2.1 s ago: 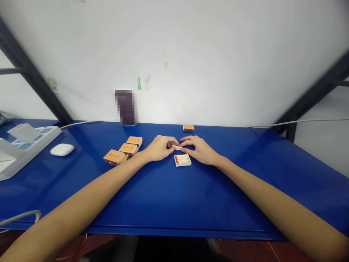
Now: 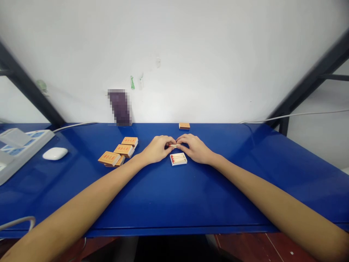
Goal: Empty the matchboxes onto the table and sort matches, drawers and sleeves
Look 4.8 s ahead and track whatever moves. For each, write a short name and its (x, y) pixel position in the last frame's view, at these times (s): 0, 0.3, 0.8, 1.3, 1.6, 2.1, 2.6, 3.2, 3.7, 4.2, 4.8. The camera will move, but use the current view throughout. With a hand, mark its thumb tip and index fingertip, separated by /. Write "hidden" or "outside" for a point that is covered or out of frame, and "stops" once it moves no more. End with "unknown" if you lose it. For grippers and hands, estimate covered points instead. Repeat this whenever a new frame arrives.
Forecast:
small bunch of wooden matches: (174, 146) (174, 146) (174, 146) (174, 146) (174, 146) (175, 146) (175, 146) (175, 145) (179, 150) (180, 155) (179, 154)
left hand: (174, 147)/(176, 147) (173, 147)/(177, 147) (172, 146)/(177, 147) (173, 147)/(176, 148) (175, 147)/(177, 147) (172, 147)/(178, 147) (172, 147)/(178, 147) (175, 147)/(178, 146) (177, 151)/(180, 152) (177, 157)/(180, 157) (178, 155)/(181, 156)
right hand: (176, 146)/(175, 146) (176, 145)/(175, 147) (177, 146)/(175, 147) (177, 146)/(175, 147) (177, 146)/(175, 146) (177, 146)/(176, 147) (177, 147)/(176, 147) (177, 146)/(176, 147) (182, 151)/(182, 153) (181, 156)/(182, 158) (182, 155)/(182, 155)

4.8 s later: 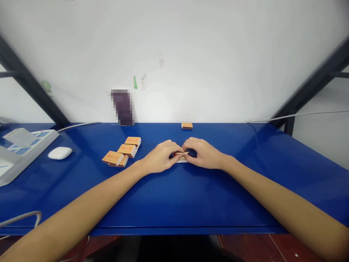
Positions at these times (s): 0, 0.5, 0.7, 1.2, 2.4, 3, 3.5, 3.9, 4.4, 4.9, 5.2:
white matchbox drawer with matches: (182, 159) (181, 156) (181, 156) (180, 154) (179, 152) (180, 152) (179, 152) (180, 153) (179, 152) (179, 151) (174, 139)
left hand: (181, 155)/(184, 155) (180, 156)/(184, 153) (181, 159)/(182, 154) (179, 155)/(182, 151) (172, 149)/(179, 148) (173, 149)/(178, 148) (172, 148)/(177, 149) (176, 147)/(178, 148) (179, 152)/(180, 147) (178, 155)/(183, 141) (173, 144)/(176, 134)
right hand: (186, 155)/(185, 155) (191, 152)/(186, 154) (189, 152)/(186, 154) (187, 149)/(186, 152) (183, 151)/(180, 148) (183, 149)/(179, 148) (185, 148)/(180, 152) (184, 149)/(180, 152) (184, 149)/(179, 153) (188, 143)/(182, 146) (190, 141)/(182, 143)

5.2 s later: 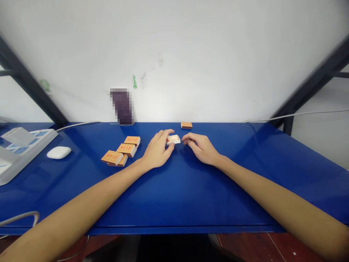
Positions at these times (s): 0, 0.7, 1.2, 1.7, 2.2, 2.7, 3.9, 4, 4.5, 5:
white matchbox drawer with matches: (173, 139) (171, 137) (173, 141) (174, 143) (173, 139) (174, 143) (175, 144) stops
orange matchbox sleeve: (187, 125) (187, 125) (187, 125) (186, 125) (168, 126) (176, 128) (186, 142) stops
left hand: (172, 144)/(175, 133) (169, 141)/(172, 132) (172, 144)/(175, 140) (173, 145)/(175, 141) (172, 142)/(174, 139) (172, 146)/(175, 141) (174, 148)/(177, 142) (175, 148)/(178, 142) stops
right hand: (189, 141)/(182, 142) (186, 149)/(177, 137) (186, 145)/(179, 140) (189, 136)/(187, 125) (171, 128)/(169, 125) (178, 131)/(176, 127) (188, 147)/(182, 138) (188, 147)/(182, 138) (189, 146)/(182, 139) (189, 148)/(180, 142)

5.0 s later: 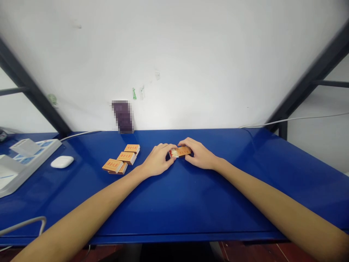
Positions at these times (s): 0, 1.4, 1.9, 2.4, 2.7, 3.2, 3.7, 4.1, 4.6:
orange matchbox sleeve: (184, 151) (177, 156) (177, 156) (177, 155) (176, 154) (177, 152) (176, 152) stops
right hand: (187, 155)/(178, 149) (178, 157)/(177, 155) (178, 157)/(178, 156) (178, 158)/(178, 155) (179, 158)/(178, 155) (180, 156)/(177, 152) stops

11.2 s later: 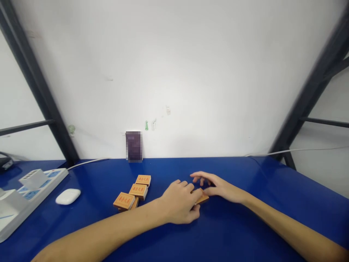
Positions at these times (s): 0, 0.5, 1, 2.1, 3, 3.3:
orange matchbox sleeve: (201, 198) (193, 187) (191, 186) (192, 185) (197, 183) (198, 181)
left hand: (198, 206)/(197, 195) (186, 200)/(189, 191) (184, 193)/(186, 187) (185, 190)/(187, 182) (184, 190)/(183, 183) (183, 189)/(184, 182)
right hand: (201, 189)/(190, 175) (194, 196)/(188, 185) (194, 191)/(188, 183) (195, 191)/(191, 185) (199, 189)/(192, 182) (200, 188)/(193, 178)

